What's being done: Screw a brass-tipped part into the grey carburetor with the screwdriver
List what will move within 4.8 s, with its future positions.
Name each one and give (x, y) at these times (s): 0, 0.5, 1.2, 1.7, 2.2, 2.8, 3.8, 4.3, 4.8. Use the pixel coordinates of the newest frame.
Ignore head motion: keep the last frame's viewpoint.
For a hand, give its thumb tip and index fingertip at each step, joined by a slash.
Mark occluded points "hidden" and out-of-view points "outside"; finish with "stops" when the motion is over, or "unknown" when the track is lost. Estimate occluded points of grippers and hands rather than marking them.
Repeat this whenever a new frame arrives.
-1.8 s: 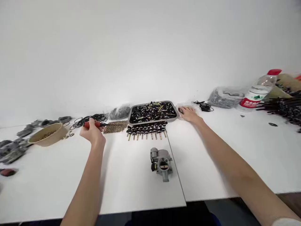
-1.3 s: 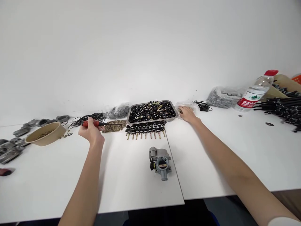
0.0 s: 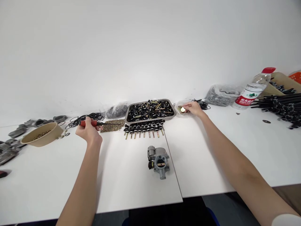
red-handled screwdriver: (94, 123) (94, 123) (95, 123) (95, 123) (95, 123) (95, 123) (97, 123) (94, 122) (124, 124)
round brass valve plate: hidden hidden hidden hidden (164, 112) (161, 161) stops
left hand: (91, 118)/(91, 122) (92, 118)/(91, 122) (93, 119)/(91, 122) (93, 119)/(91, 122) (92, 118)/(91, 122) (93, 119)/(92, 122) (93, 118)/(92, 121) (91, 117)/(90, 120) (119, 115)/(119, 120)
right hand: (182, 107)/(182, 107) (183, 108)/(182, 107) (184, 106)/(184, 105) (183, 107)/(185, 106) (164, 111)/(164, 111) (159, 158)/(163, 160) (158, 161)/(155, 153) (157, 134)/(158, 137) (156, 137)/(155, 135)

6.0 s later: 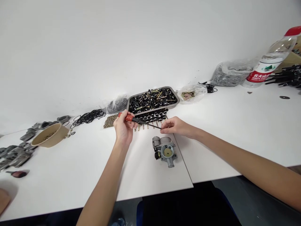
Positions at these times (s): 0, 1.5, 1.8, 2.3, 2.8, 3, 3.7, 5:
left hand: (129, 110)/(130, 115) (133, 111)/(132, 113) (132, 111)/(131, 113) (129, 111)/(130, 115) (124, 111)/(127, 114) (123, 111)/(126, 113) (123, 111)/(125, 114) (123, 114)/(124, 114)
right hand: (161, 133)/(162, 132) (161, 128)/(163, 129) (160, 129)/(164, 129) (159, 131)/(160, 129) (161, 119)/(161, 124) (161, 118)/(162, 124) (162, 118)/(162, 124) (159, 104)/(158, 104)

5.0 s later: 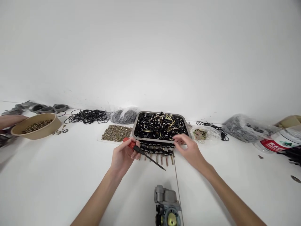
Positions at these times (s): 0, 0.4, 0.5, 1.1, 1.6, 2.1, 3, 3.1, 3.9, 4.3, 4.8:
red-handled screwdriver: (137, 149) (136, 149) (136, 149) (136, 149) (136, 148) (134, 149) (159, 169) (171, 201) outside hidden outside
left hand: (132, 140)/(134, 142) (132, 140)/(134, 143) (132, 140)/(134, 142) (132, 140)/(134, 143) (132, 140)/(134, 142) (128, 141)/(129, 142) (144, 138)/(161, 150) (168, 169)/(180, 191) outside unknown
right hand: (174, 142)/(172, 140) (161, 126)/(158, 121) (163, 125)/(159, 123) (171, 122)/(168, 122) (175, 121)/(172, 121) outside/(161, 180) outside/(155, 220) outside/(155, 219) outside/(153, 211) unknown

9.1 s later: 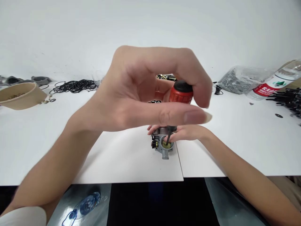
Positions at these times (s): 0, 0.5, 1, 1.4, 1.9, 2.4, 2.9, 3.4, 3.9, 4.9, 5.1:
red-handled screwdriver: hidden (177, 101) (181, 107) hidden hidden hidden hidden hidden hidden (187, 109) hidden

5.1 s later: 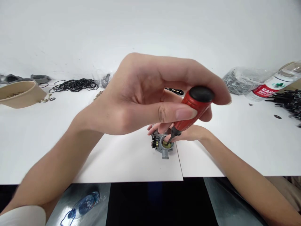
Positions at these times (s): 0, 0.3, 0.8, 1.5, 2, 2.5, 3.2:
red-handled screwdriver: hidden (183, 114) (189, 118) hidden (181, 114) (191, 122) hidden

